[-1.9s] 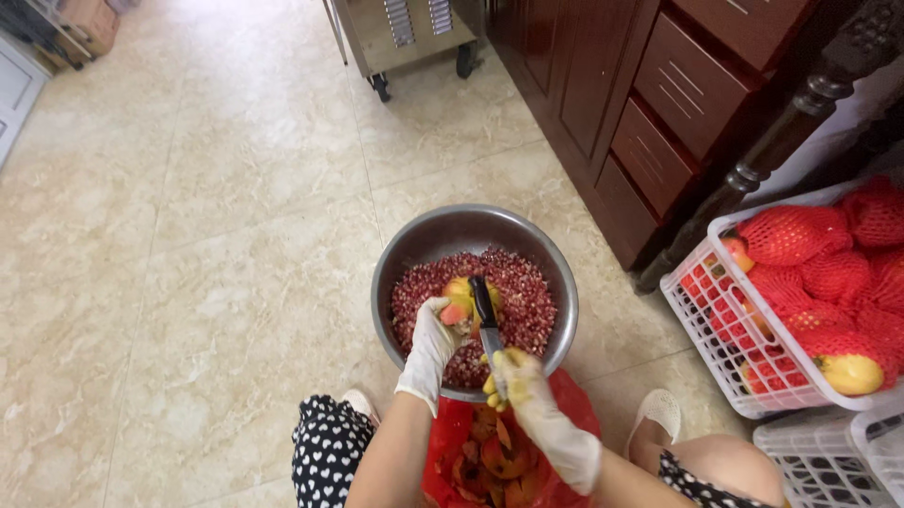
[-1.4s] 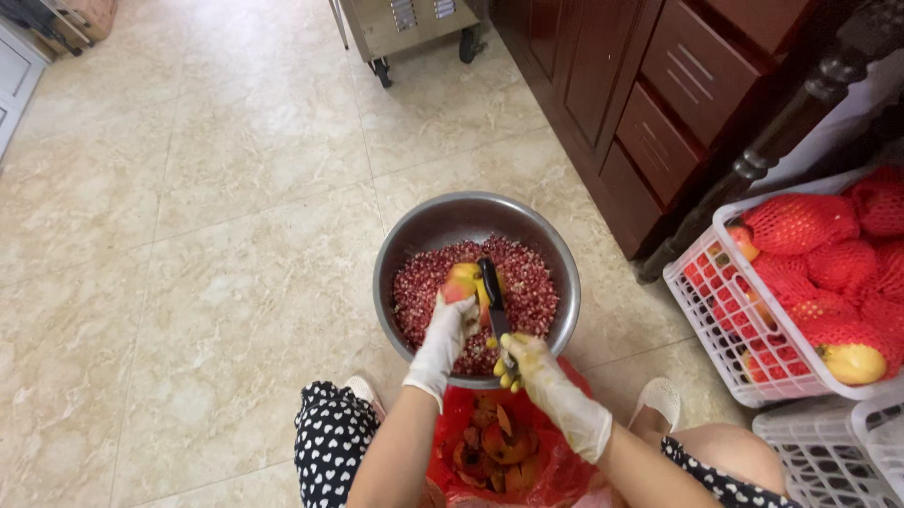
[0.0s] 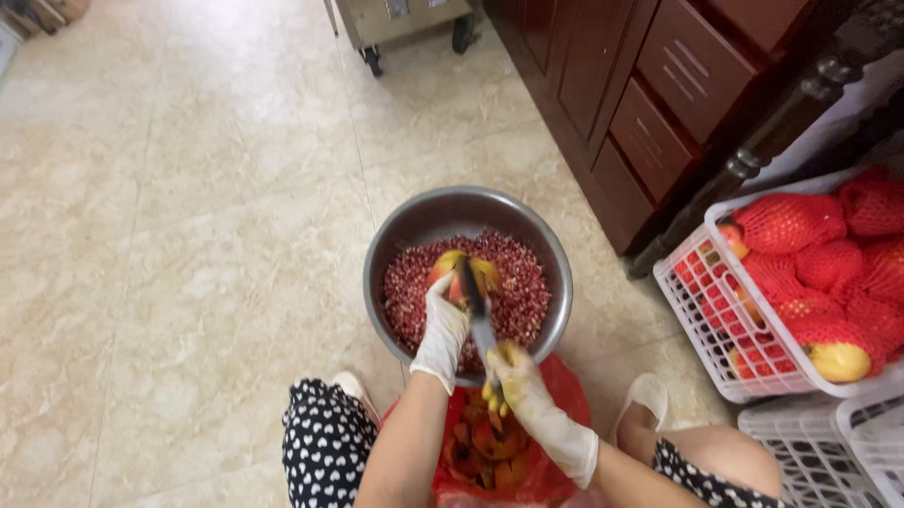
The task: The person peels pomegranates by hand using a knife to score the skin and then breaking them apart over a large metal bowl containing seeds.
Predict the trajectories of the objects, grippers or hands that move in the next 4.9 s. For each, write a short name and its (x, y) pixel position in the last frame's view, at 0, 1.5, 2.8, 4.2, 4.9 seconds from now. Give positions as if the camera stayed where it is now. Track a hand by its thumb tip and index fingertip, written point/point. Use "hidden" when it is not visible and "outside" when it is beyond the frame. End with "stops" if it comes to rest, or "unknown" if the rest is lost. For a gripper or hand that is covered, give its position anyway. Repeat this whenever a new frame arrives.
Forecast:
black-handled knife: (480, 319) (483, 323) (487, 310) (485, 325) (493, 296)

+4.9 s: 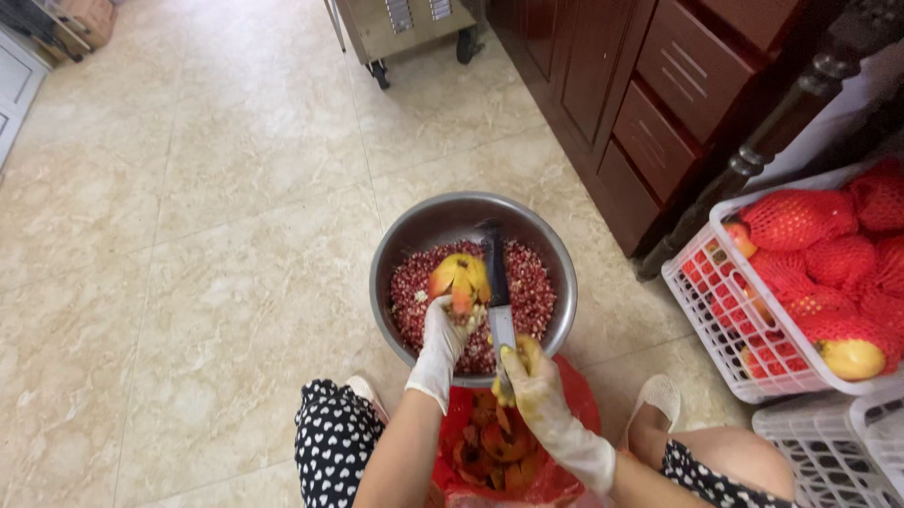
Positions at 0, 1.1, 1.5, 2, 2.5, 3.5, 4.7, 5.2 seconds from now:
black-handled knife: (499, 302) (493, 315) (495, 317) (529, 290) (507, 304) (489, 334) (498, 339) (525, 303)
yellow-red pomegranate: (460, 281) (477, 285) (477, 285) (482, 284) (471, 283) (468, 294) (477, 294) (477, 289)
left hand: (454, 297)/(464, 286) (460, 279)/(471, 280) (458, 290)/(466, 287) (468, 279)/(476, 283) (445, 285)/(461, 281) (458, 289)/(468, 281) (462, 289)/(479, 280) (465, 295)/(472, 282)
right hand: (501, 355)/(495, 356) (506, 336)/(498, 342) (504, 351)/(492, 352) (532, 332)/(519, 331) (516, 337)/(505, 342) (500, 359)/(491, 367) (502, 367)/(497, 369) (512, 362)/(502, 368)

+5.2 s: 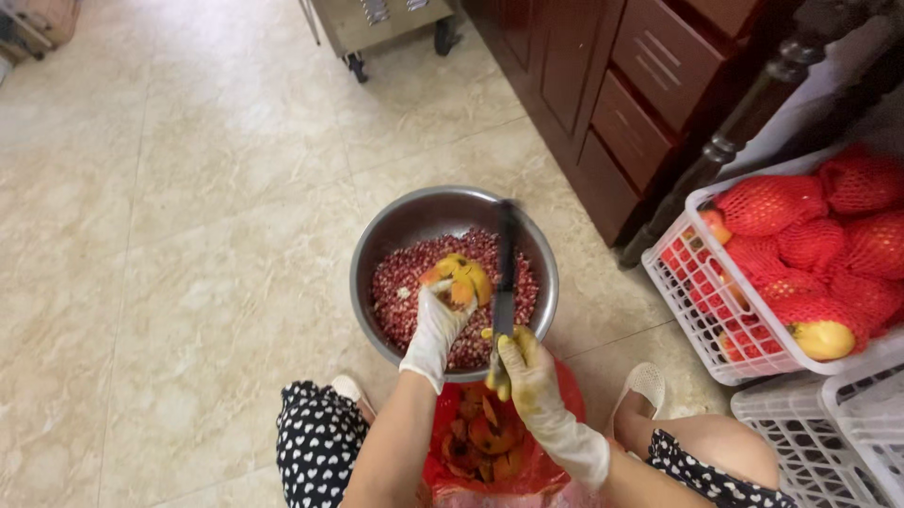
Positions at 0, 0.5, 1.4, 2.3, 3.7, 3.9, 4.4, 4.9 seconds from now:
black-handled knife: (504, 291) (482, 313) (484, 307) (486, 302) (475, 309) (492, 293) (466, 323) (485, 302)
right hand: (495, 349)/(485, 356) (498, 341)/(487, 348) (499, 332)/(493, 341) (495, 327)/(495, 343) (482, 353)/(479, 361) (485, 352)/(482, 357) (479, 357)/(478, 361) (488, 344)/(482, 353)

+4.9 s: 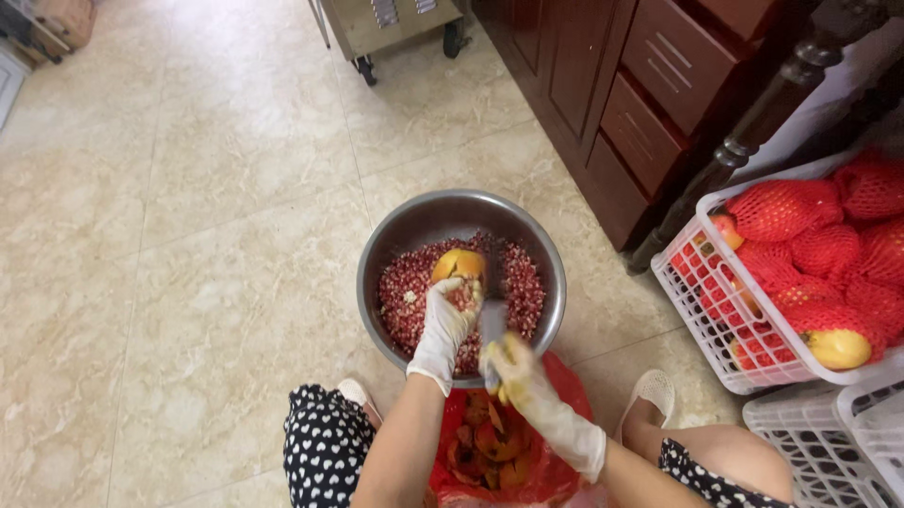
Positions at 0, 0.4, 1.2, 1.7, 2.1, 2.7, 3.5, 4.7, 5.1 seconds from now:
black-handled knife: (493, 302) (498, 299) (505, 285) (503, 284) (504, 296) (478, 330) (521, 294) (505, 300) (524, 274)
left hand: (453, 284)/(457, 280) (443, 280)/(457, 271) (454, 276)/(463, 274) (458, 272)/(465, 269) (463, 289)/(466, 270) (452, 275)/(465, 272) (450, 278)/(463, 272) (459, 271)/(465, 277) (454, 267)/(469, 266)
right hand: (496, 344)/(490, 353) (505, 339)/(495, 345) (505, 332)/(495, 341) (518, 320)/(509, 332) (514, 323)/(510, 334) (488, 352)/(479, 361) (500, 347)/(491, 357) (521, 330)/(511, 341) (530, 326)/(514, 333)

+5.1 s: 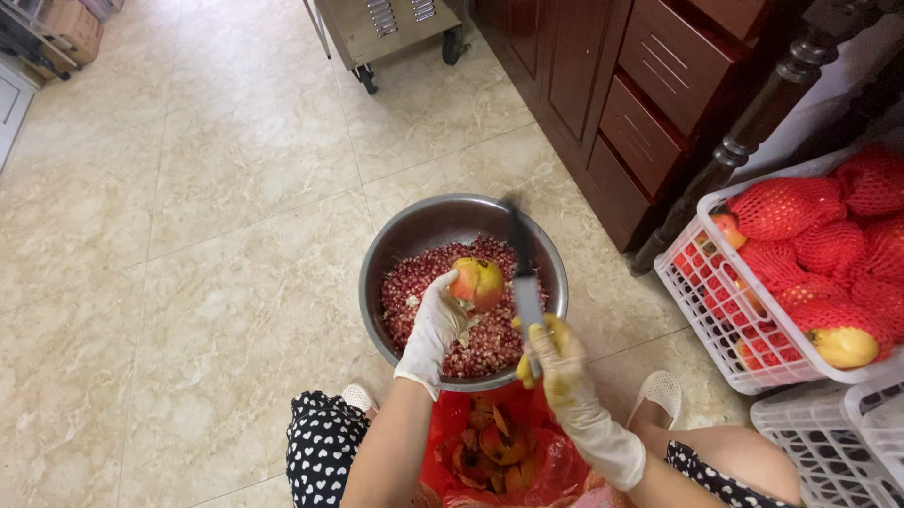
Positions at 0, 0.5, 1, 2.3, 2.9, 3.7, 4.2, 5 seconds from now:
black-handled knife: (524, 278) (502, 307) (547, 262) (514, 264) (486, 326) (515, 269) (524, 259) (529, 265)
yellow-red pomegranate: (476, 284) (472, 284) (461, 273) (466, 302) (455, 298) (453, 291) (465, 290) (477, 310)
left hand: (456, 272)/(471, 271) (451, 278)/(467, 265) (442, 255)/(454, 250) (473, 301)/(475, 286) (442, 290)/(460, 285) (456, 288)/(464, 281) (486, 307)/(466, 281) (461, 319)/(460, 286)
right hand: (531, 330)/(516, 338) (522, 331)/(510, 338) (533, 317)/(520, 324) (518, 301)/(510, 298) (497, 356)/(491, 358) (512, 313)/(504, 310) (523, 295)/(510, 286) (529, 296)/(523, 291)

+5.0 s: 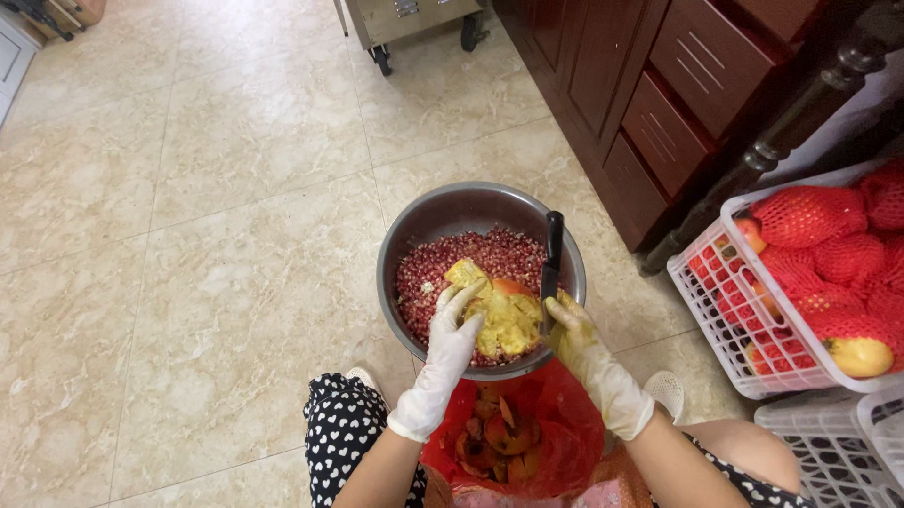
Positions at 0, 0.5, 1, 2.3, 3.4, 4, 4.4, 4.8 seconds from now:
black-handled knife: (551, 270) (558, 274) (612, 326) (557, 350) (599, 305) (579, 350) (585, 324) (584, 319)
yellow-red pomegranate: (497, 310) (478, 302) (460, 297) (471, 305) (498, 329) (482, 338) (472, 342) (474, 341)
left hand: (482, 318)/(484, 286) (502, 326)/(462, 272) (502, 332)/(431, 275) (508, 341)/(442, 282) (516, 344)/(497, 297) (501, 334)/(490, 323) (484, 345)/(490, 335) (481, 338)/(487, 329)
right hand: (549, 300)/(543, 294) (534, 315)/(536, 303) (540, 315)/(544, 312) (514, 323)/(516, 320) (541, 301)/(536, 299) (518, 326)/(516, 319) (525, 344)/(516, 341) (526, 327)/(520, 330)

